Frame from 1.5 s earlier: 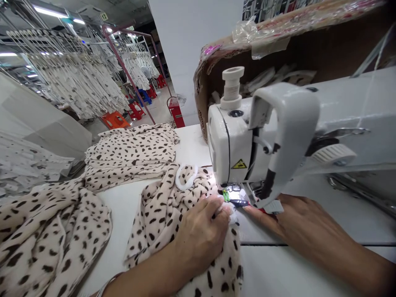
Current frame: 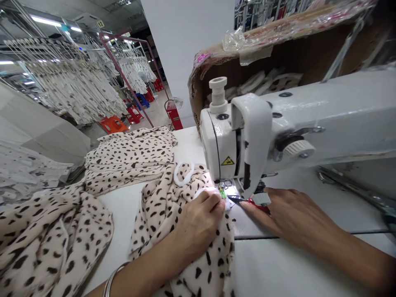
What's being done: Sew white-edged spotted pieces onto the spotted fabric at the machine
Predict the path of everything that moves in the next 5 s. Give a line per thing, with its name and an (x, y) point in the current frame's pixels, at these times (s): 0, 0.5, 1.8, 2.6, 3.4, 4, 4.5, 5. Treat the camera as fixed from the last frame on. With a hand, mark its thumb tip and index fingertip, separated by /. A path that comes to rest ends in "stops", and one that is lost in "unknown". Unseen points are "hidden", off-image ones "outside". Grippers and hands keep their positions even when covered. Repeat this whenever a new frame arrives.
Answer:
red-handled thread snips: (252, 204) (263, 206) (269, 196) (265, 194) (274, 180) (288, 193) stops
spotted fabric with white-edged ears: (173, 216) (175, 220) (185, 245) (185, 251) (177, 255) (134, 260) (140, 257) outside
left hand: (219, 206)/(227, 204) (215, 211)/(225, 207) (214, 200)/(218, 203) (204, 197)/(216, 199) (200, 211)/(210, 213) (159, 285)/(176, 287) (172, 287)/(181, 293) (165, 261)/(167, 273)
right hand: (246, 200)/(269, 215) (251, 204)/(281, 219) (263, 194)/(269, 194) (263, 194)/(272, 196) (270, 180)/(269, 177) (231, 268)/(209, 253) (217, 271)/(186, 250) (202, 281)/(214, 286)

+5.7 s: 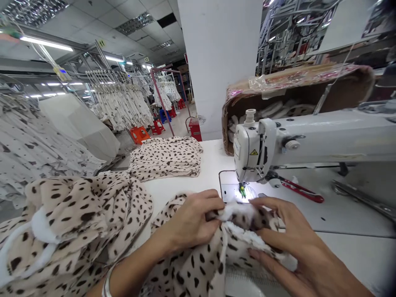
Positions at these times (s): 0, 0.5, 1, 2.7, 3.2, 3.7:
spotted fabric with white-edged ears: (213, 247) (237, 274) outside (52, 291) (10, 222) (33, 256)
left hand: (222, 218)/(224, 225) (247, 291)/(237, 283) outside unknown
right hand: (255, 245)/(256, 247) (291, 294)/outside outside unknown

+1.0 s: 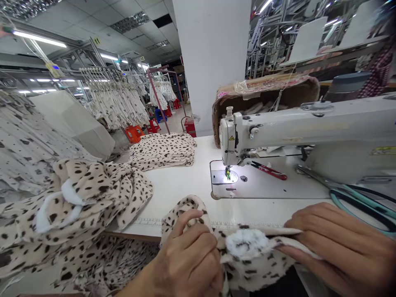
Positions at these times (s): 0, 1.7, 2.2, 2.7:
spotted fabric with white-edged ears: (229, 252) (103, 205) (41, 192) (65, 214)
left hand: (209, 253)/(218, 269) (58, 165)/(85, 149) outside (49, 211)/(61, 198)

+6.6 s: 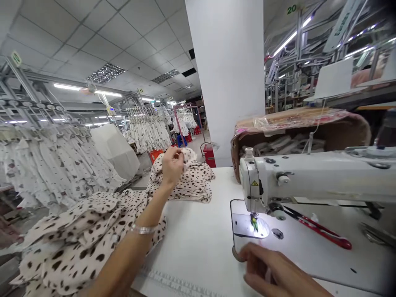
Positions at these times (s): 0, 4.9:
spotted fabric panel: (184, 172) (224, 238)
left hand: (186, 154)/(188, 153) (230, 206)/(235, 210)

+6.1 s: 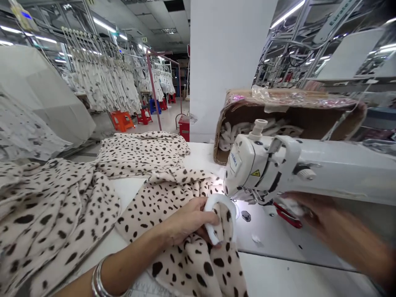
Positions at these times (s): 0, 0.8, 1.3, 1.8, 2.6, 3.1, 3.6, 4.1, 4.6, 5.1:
white-edged spotted ear piece: (220, 218) (216, 212) (213, 209) (214, 209) (220, 212) (218, 213) (217, 213) (217, 213) (212, 208) (211, 207)
white-edged spotted ear piece: (292, 206) (244, 256) (233, 232) (240, 234) (247, 224) (285, 208) stops
white-edged spotted ear piece: hidden hidden hidden hidden hidden hidden hidden (254, 222) (235, 230) (237, 228)
left hand: (222, 221)/(223, 212) (229, 226)/(222, 202) (233, 239)/(226, 210) (235, 237)/(224, 206) (213, 233)/(229, 205) (223, 223)/(230, 210) (223, 226)/(228, 211) (218, 232)/(227, 207) (234, 242)/(228, 211) (237, 240)/(228, 210)
right hand: (291, 209)/(276, 199) (236, 247)/(228, 229) (229, 238)/(225, 225) (246, 248)/(228, 232) (255, 237)/(245, 231) (292, 188)/(292, 192) (290, 187)/(295, 182) (263, 230)/(261, 221) (232, 250)/(232, 248) (238, 246)/(247, 255)

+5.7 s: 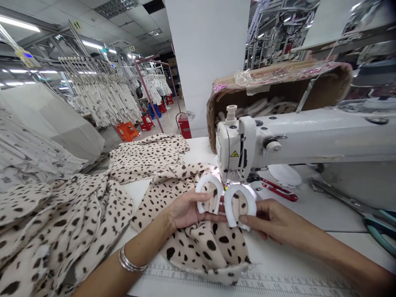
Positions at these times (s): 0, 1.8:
white-edged spotted ear piece: (239, 206) (251, 214)
left hand: (214, 195)/(223, 191) (216, 212)/(224, 199)
right hand: (236, 216)/(245, 229) (261, 226)/(254, 211)

